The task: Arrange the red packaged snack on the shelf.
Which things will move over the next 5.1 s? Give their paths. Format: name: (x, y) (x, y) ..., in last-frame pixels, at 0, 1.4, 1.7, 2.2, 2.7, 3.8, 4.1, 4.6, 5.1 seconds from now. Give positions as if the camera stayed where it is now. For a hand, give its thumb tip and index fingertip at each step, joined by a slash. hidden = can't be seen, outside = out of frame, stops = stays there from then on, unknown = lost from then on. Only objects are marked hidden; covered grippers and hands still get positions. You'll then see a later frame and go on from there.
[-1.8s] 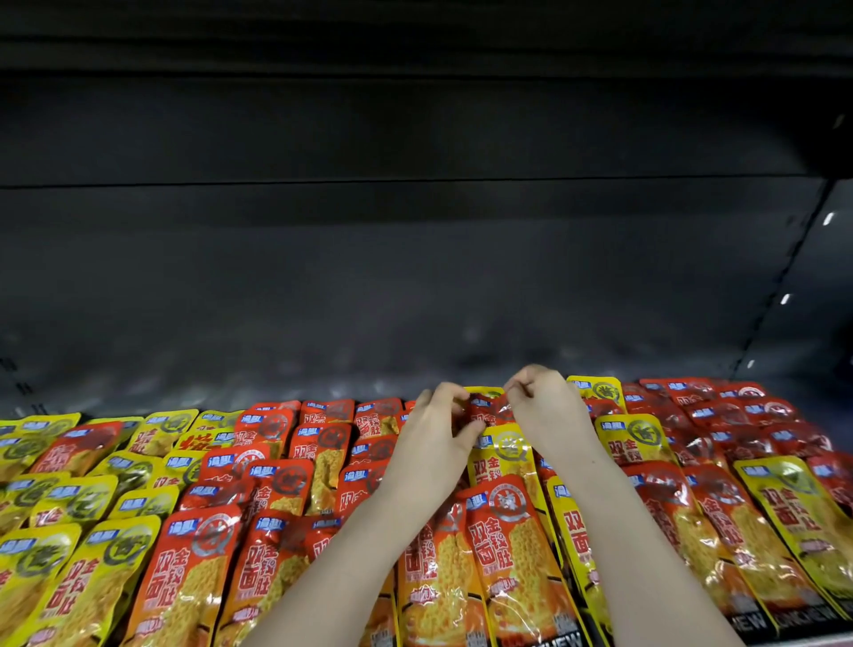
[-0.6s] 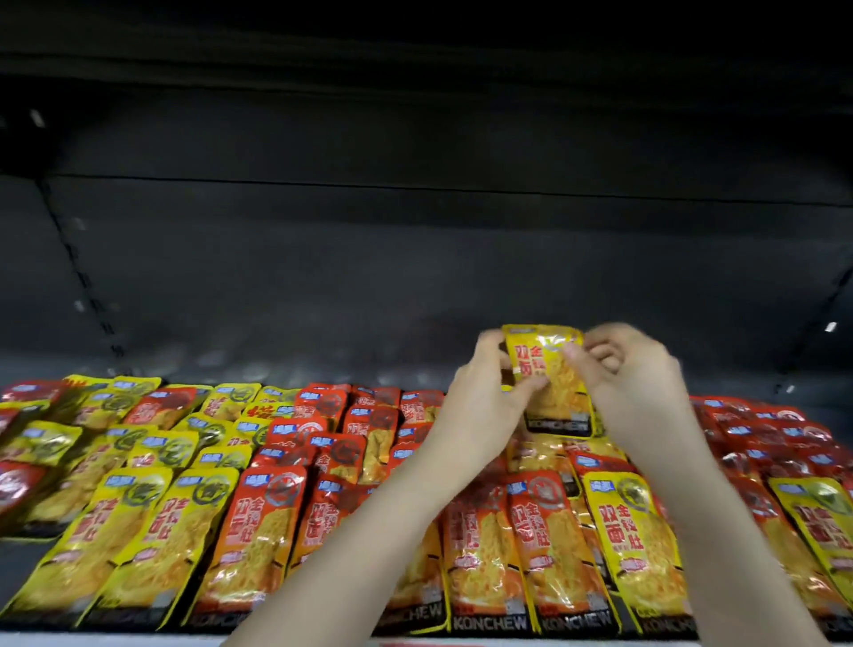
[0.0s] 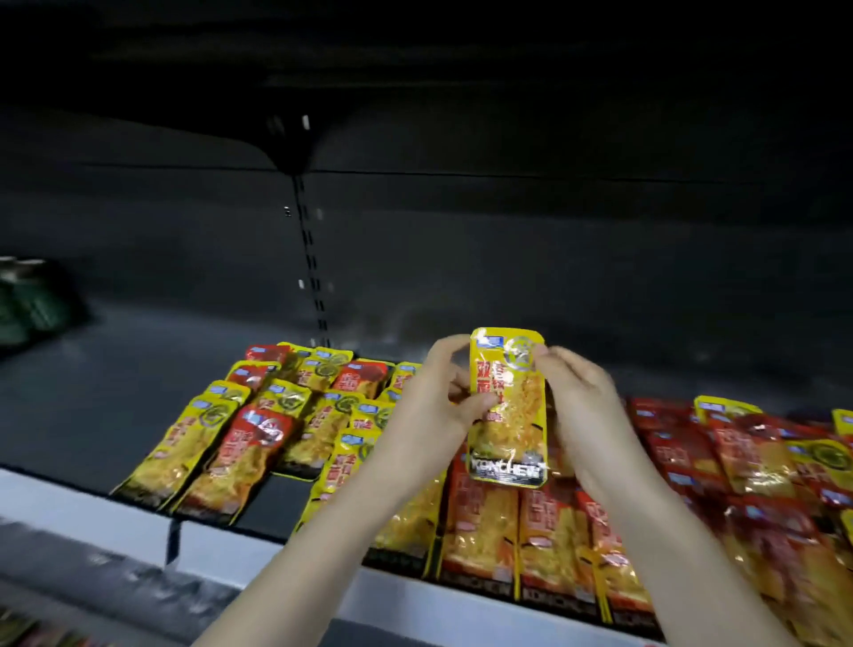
yellow snack packet: (508, 406) (305, 477) (307, 475) (311, 472) (306, 475) (303, 459) stops
red snack packet: (360, 380) (360, 380) (360, 380) (360, 380) (360, 380) (369, 374) (366, 356) (368, 339) (507, 373)
left hand: (495, 394)/(486, 343) (306, 449)/(310, 400) (295, 505)/(303, 457) (298, 515)/(307, 457) (293, 508)/(334, 440) (353, 367)/(361, 345) (355, 346)/(356, 308) (361, 323)/(360, 318) (497, 350)/(496, 320)
right hand: (528, 348)/(511, 371) (319, 439)/(331, 406) (307, 479)/(334, 409) (323, 491)/(338, 412) (305, 501)/(322, 427) (372, 374)/(383, 357) (373, 356)/(410, 311) (386, 317)/(402, 291) (517, 356)/(531, 329)

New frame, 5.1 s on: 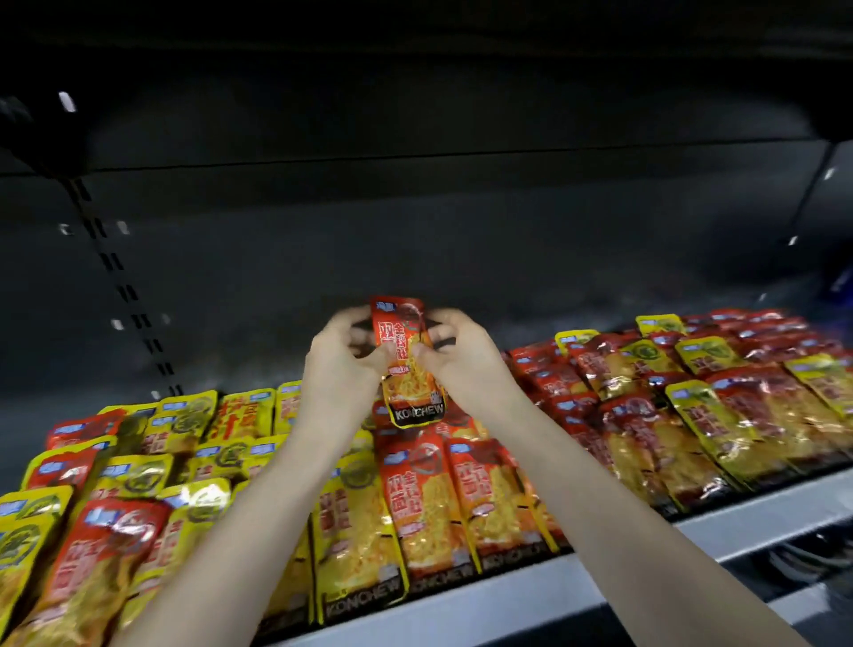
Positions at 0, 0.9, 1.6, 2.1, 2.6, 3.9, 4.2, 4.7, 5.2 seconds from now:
red snack packet: (407, 360) (604, 310) (638, 295) (650, 286) (602, 296) (581, 311) stops
yellow snack packet: (576, 340) hidden (577, 333) (590, 316) (589, 307) (460, 387) (471, 389) stops
left hand: (392, 341)/(384, 309) (575, 322)/(588, 316) (546, 333)/(547, 322) (549, 307)/(550, 299) (538, 300)/(545, 291) (414, 349)/(420, 333) (528, 328)/(508, 317) (602, 352)/(561, 347) (609, 337)/(590, 333)
right hand: (412, 341)/(417, 310) (610, 297)/(620, 266) (650, 285)/(671, 264) (663, 283)/(680, 276) (608, 292)/(622, 285) (599, 304)/(594, 296) stops

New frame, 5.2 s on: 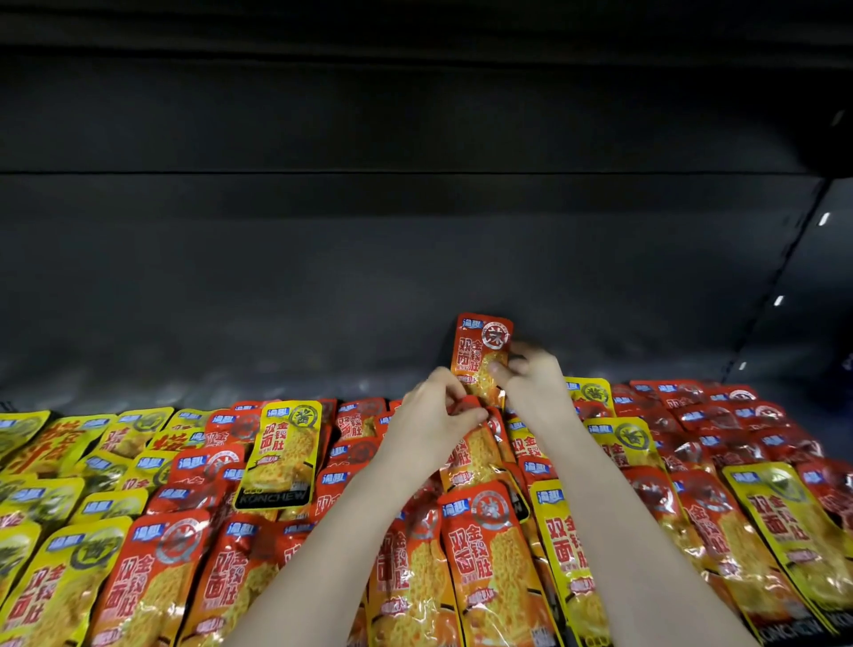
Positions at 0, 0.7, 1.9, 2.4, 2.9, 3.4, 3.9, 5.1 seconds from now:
red snack packet: (480, 359) (474, 388) (481, 396) (488, 403) (481, 397) (479, 397) (469, 401) (469, 401)
left hand: (488, 405)/(465, 397) (479, 406)/(471, 390) (482, 409)/(480, 393) (482, 409)/(490, 397) (464, 414)/(485, 406) (455, 414)/(488, 406) (446, 401)/(460, 387) (451, 407)/(455, 397)
right hand: (490, 361)/(496, 346) (482, 383)/(480, 373) (494, 384)/(483, 397) (494, 410)/(477, 412) outside/(473, 569) (464, 629)/(483, 534) (469, 611)/(488, 538) (456, 564)/(475, 504)

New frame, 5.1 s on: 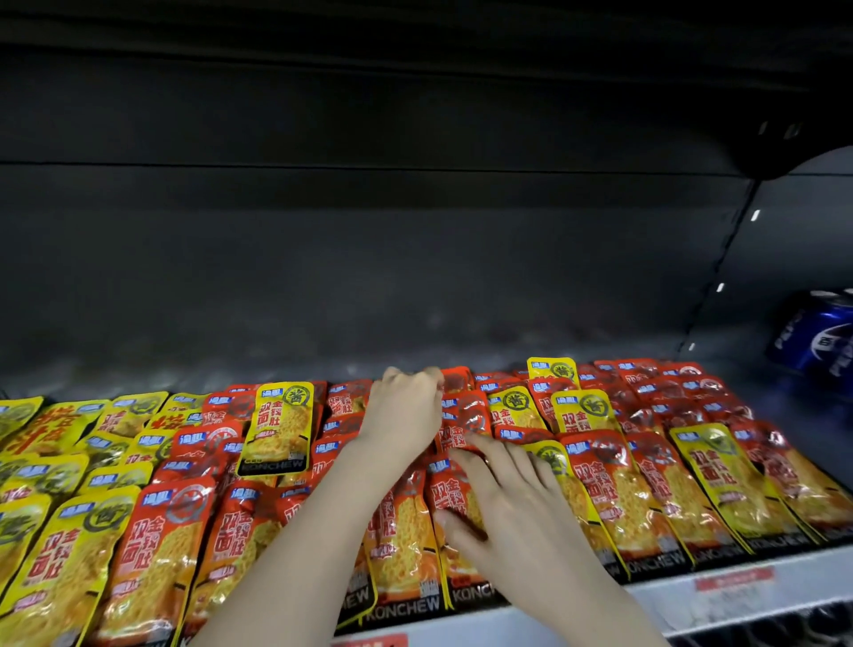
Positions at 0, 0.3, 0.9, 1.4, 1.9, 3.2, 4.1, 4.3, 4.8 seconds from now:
yellow snack packet: (277, 427) (277, 427) (277, 427) (277, 427) (268, 410) (26, 382) (63, 406) (58, 420) (59, 431)
left hand: (434, 383)/(438, 375) (428, 357)/(430, 329) (358, 572)/(343, 468) (273, 510)/(288, 458) (241, 441)/(242, 416) outside/(0, 400) outside/(13, 444) outside/(12, 441) (3, 435)/(18, 434)
right hand: (441, 512)/(457, 464) (455, 492)/(454, 458) (354, 566)/(355, 469) (305, 438)/(296, 424) (280, 423)/(307, 406) (45, 346)/(66, 335) (82, 373)/(77, 355) (71, 394)/(62, 381) (63, 421)/(69, 431)

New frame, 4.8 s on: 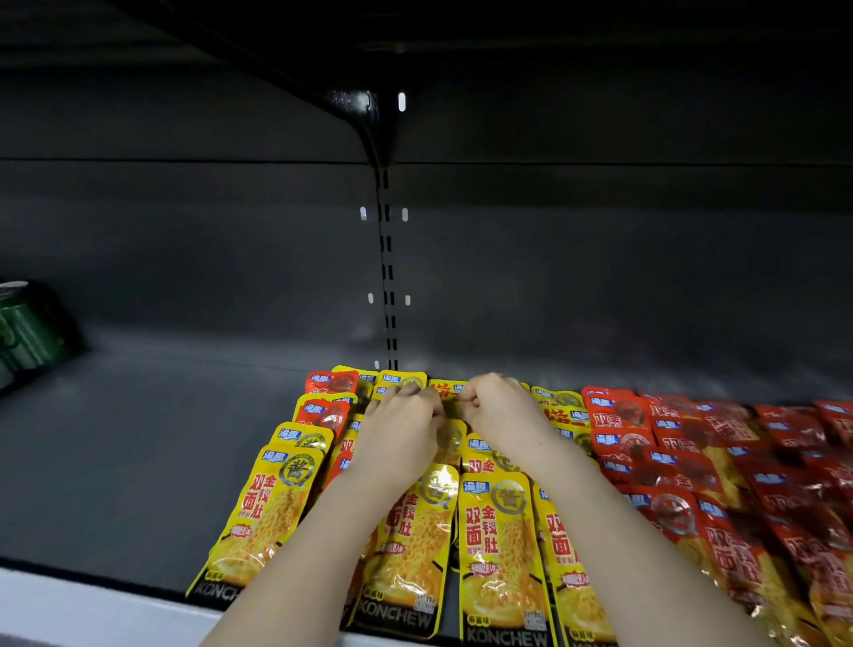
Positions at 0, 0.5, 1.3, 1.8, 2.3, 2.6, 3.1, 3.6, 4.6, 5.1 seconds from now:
left hand: (436, 405)/(437, 405) (428, 378)/(437, 365) (463, 610)/(435, 522) (466, 533)/(445, 472) (487, 456)/(492, 423) (490, 439)/(491, 411) (502, 432)/(497, 418) (500, 425)/(495, 413) (538, 541)/(528, 451) (535, 537)/(527, 463)
right hand: (469, 400)/(464, 408) (452, 391)/(456, 392) (433, 511)/(426, 456) (449, 509)/(448, 439) (502, 477)/(503, 442) (526, 443)/(522, 426) (529, 441)/(515, 417) (542, 435)/(525, 411) (525, 536)/(517, 455) (545, 549)/(557, 529)

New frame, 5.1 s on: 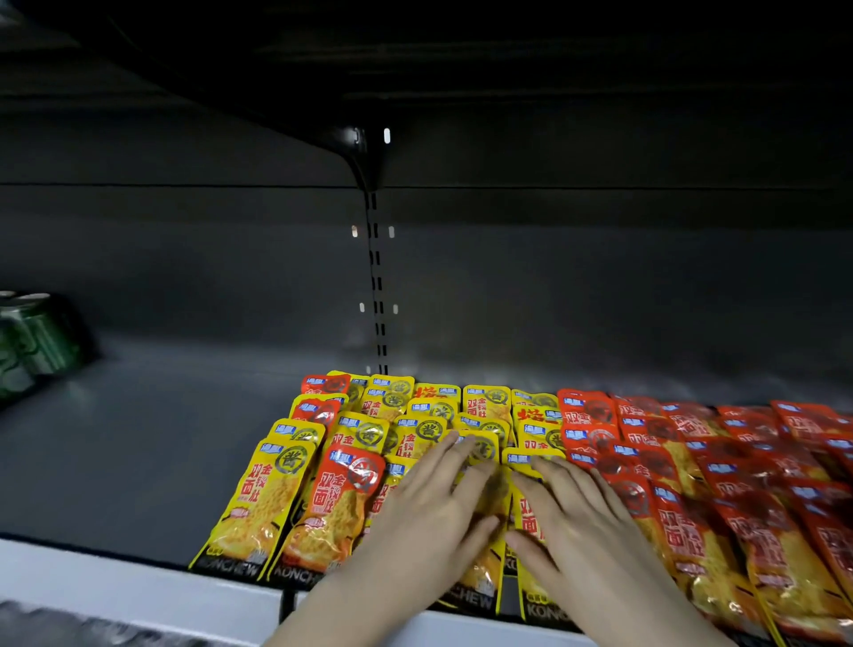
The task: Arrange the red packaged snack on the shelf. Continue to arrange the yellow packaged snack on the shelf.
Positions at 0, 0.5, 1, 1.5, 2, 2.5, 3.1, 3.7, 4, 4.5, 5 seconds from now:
red snack packet: (331, 514) (345, 489) (337, 496) (419, 449) (648, 459) (845, 513) outside outside outside outside outside
left hand: (500, 513)/(498, 451) (332, 473)/(339, 453) (333, 473)/(340, 434) (419, 425)/(421, 411) (656, 425)/(661, 421) (824, 472)/(810, 451) outside outside outside outside outside
right hand: (510, 524)/(526, 513) (363, 462)/(373, 431) (371, 460)/(350, 421) (471, 386)/(468, 374) (709, 403)/(680, 388) outside outside outside outside outside outside

